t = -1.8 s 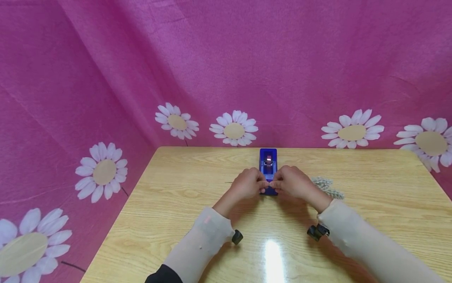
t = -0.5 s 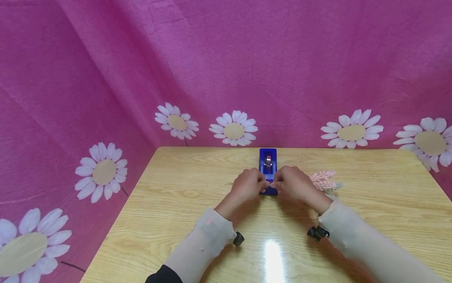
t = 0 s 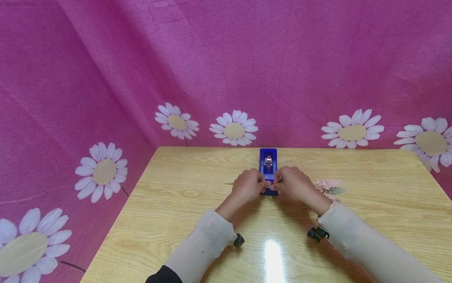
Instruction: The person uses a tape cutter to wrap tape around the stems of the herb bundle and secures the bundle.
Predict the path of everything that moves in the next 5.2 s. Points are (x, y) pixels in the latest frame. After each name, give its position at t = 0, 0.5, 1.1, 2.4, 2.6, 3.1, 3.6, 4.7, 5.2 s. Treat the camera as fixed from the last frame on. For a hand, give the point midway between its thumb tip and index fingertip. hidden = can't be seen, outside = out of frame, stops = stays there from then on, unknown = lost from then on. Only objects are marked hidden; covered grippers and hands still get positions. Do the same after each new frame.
pink and pale green herb bundle: (322, 187) (311, 193) (298, 192) (296, 193) (294, 199) stops
right hand: (274, 186) (276, 179) (270, 160) stops

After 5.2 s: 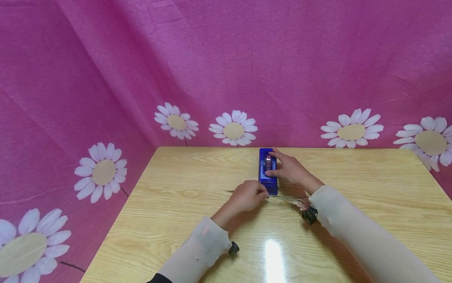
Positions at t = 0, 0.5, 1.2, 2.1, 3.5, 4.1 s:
pink and pale green herb bundle: (294, 201) (291, 199) (283, 202) (263, 207) (221, 182) (228, 179)
left hand: (269, 194) (265, 193) (256, 199) (236, 205) (211, 194) (227, 189)

